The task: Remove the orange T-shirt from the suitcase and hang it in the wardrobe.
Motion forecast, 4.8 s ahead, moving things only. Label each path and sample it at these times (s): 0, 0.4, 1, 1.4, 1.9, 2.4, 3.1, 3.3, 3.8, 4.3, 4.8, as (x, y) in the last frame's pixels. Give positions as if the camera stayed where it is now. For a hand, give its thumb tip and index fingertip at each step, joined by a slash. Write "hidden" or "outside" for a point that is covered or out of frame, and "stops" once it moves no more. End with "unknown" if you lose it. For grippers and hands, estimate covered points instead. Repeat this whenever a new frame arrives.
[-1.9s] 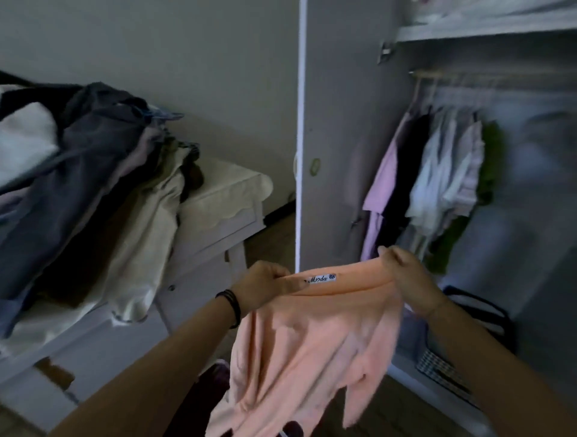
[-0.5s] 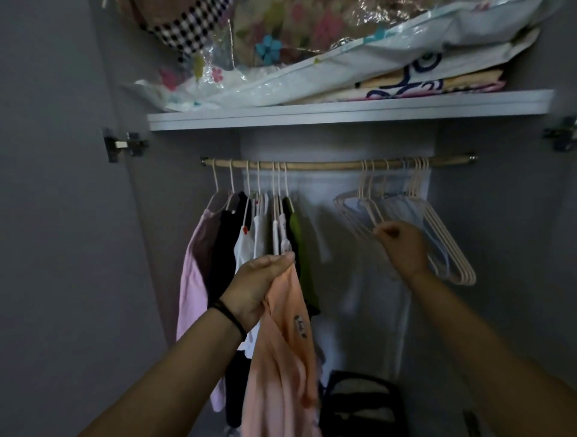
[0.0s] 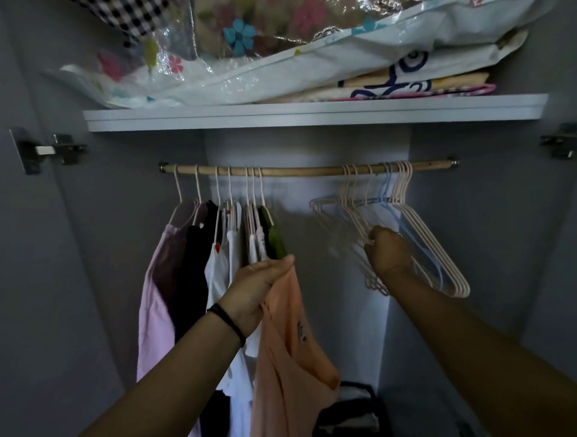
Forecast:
orange T-shirt: (290, 360) (293, 347) (278, 351) (282, 361) outside outside outside outside outside outside outside
pale pink plastic hanger: hidden (356, 238) (350, 240) (348, 273) (379, 358) (452, 334) (425, 349) (371, 382) outside outside outside
left hand: (294, 259)/(295, 264) (291, 258)/(291, 267) (288, 260)/(294, 266) (288, 266)/(295, 274) (313, 296)/(315, 303) (323, 346)/(325, 352) (312, 366)/(315, 381) (301, 352)/(313, 361) (222, 409)/(225, 415) outside outside
right hand: (366, 240)/(373, 237) (365, 245)/(372, 237) (349, 237)/(350, 249) (356, 280)/(354, 276) (412, 319)/(396, 344) (514, 354)/(507, 375) (481, 373)/(465, 384) (424, 401)/(418, 425) outside outside outside/(332, 430)

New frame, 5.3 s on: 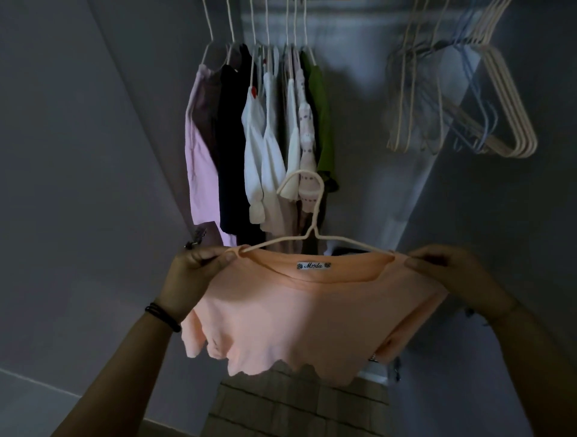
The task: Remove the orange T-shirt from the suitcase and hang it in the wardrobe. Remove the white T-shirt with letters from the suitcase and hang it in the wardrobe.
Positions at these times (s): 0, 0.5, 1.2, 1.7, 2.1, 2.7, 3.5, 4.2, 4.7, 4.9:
orange T-shirt: (311, 315) (327, 315) (433, 374) (415, 288) (376, 211) (356, 145) (318, 193) (313, 232) hidden hidden
pale pink plastic hanger: (312, 243) (330, 223) (406, 264) (407, 149) (368, 62) outside (331, 27) (303, 79) hidden hidden
left hand: (233, 255)/(242, 251) (256, 234)/(254, 223) (471, 321)/(477, 334) (444, 209)/(434, 232) (393, 116)/(401, 127) (354, 47)/(365, 51) (330, 73)/(333, 83) (128, 320)/(139, 309) outside unknown
right hand: (406, 263)/(401, 262) (424, 249)/(420, 266) (503, 334)/(513, 365) (442, 235)/(428, 233) (410, 149)/(394, 153) (368, 67)/(352, 83) (342, 102)/(339, 96) (152, 273)/(154, 261) outside outside

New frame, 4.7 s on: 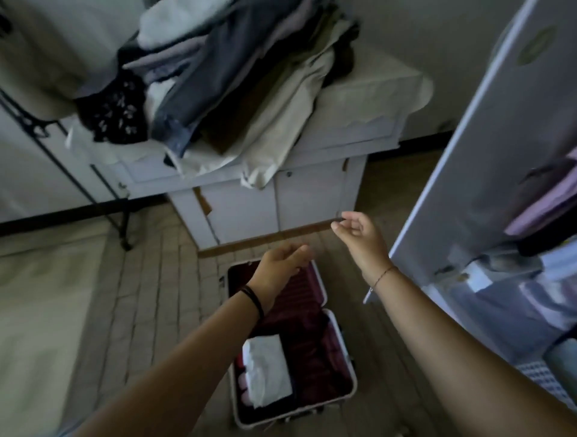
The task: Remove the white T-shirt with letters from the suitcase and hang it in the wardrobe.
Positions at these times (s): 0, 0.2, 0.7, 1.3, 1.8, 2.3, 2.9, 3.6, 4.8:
white T-shirt with black letters: (267, 369) (267, 369) (267, 369) (267, 370) (266, 363) (260, 342) (326, 265) (357, 268) (325, 289)
left hand: (307, 248)/(313, 248) (254, 295)/(259, 292) (248, 362)/(251, 363) (258, 362)/(250, 366) (257, 354)/(252, 356) (260, 306)/(259, 316) (268, 244)/(263, 244) (294, 241)/(287, 254) (274, 209)/(257, 223)
right hand: (331, 225)/(338, 216) (286, 271)/(294, 262) (269, 338)/(276, 330) (273, 358)/(278, 354) (270, 350)/(268, 347) (263, 310)/(261, 287) (319, 214)/(315, 212) (388, 203)/(376, 202) (416, 190)/(406, 197)

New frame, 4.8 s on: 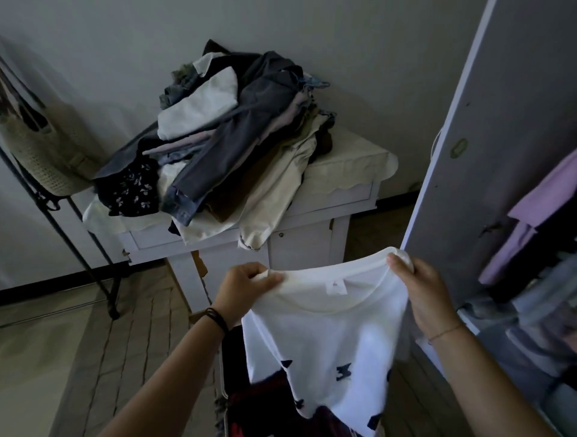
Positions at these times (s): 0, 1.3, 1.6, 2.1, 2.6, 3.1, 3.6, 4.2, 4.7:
white T-shirt with black letters: (329, 338) outside outside outside outside outside outside outside outside
left hand: (284, 273)/(270, 285) (569, 258)/outside outside outside outside outside outside outside outside
right hand: (388, 255)/(382, 260) outside outside outside outside outside outside outside outside

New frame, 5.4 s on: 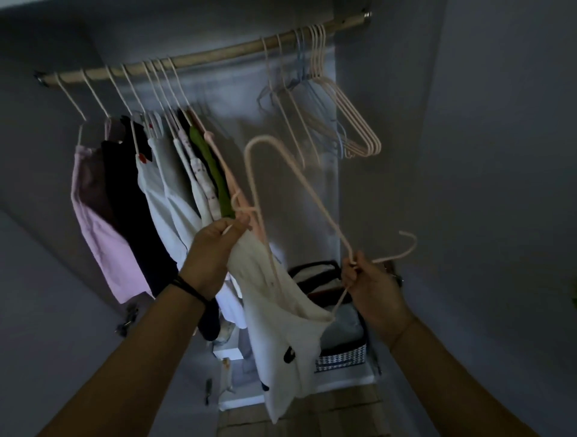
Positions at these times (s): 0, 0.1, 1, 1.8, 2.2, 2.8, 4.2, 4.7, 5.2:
white T-shirt with black letters: (279, 320) (278, 322) (262, 349) (259, 353) (244, 351) (253, 355) (237, 358) (302, 351) (348, 325)
pale pink plastic hanger: (307, 243) (296, 249) (300, 280) (257, 254) (242, 253) (232, 266) (217, 265) (300, 281) (313, 235)
left hand: (246, 218)/(252, 227) (228, 227)/(234, 231) (179, 258)/(182, 275) (184, 278)/(188, 283) (157, 271)/(169, 271) (175, 286)/(186, 283) (163, 280)/(170, 282) (228, 281)/(235, 280) (343, 253)/(355, 267)
right hand: (357, 250)/(351, 262) (342, 258)/(332, 274) (319, 265)/(318, 285) (280, 225)/(278, 240) (327, 252)/(324, 272) (323, 265)/(333, 285) (305, 258)/(326, 270) unknown

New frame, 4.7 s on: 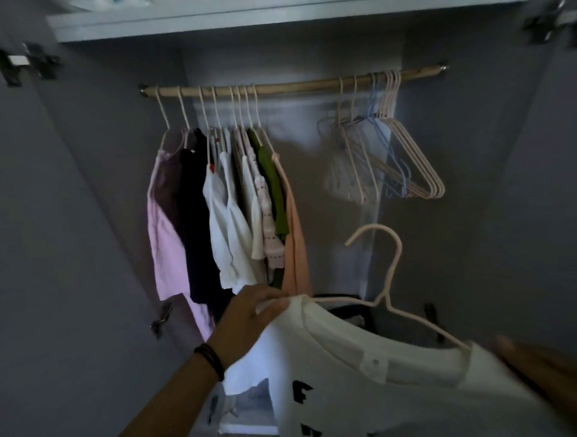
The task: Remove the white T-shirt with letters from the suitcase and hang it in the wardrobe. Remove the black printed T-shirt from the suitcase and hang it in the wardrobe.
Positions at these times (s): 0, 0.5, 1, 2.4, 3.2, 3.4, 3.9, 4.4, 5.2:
white T-shirt with black letters: (370, 387) (410, 369) (371, 267) (291, 219) (281, 277) (281, 277) hidden hidden hidden
pale pink plastic hanger: (380, 314) (392, 269) (340, 153) (262, 123) (250, 162) hidden hidden hidden hidden
left hand: (290, 298)/(293, 299) (410, 292)/(419, 308) (367, 184)/(369, 198) (283, 144)/(282, 143) (140, 412)/(145, 393) outside unknown

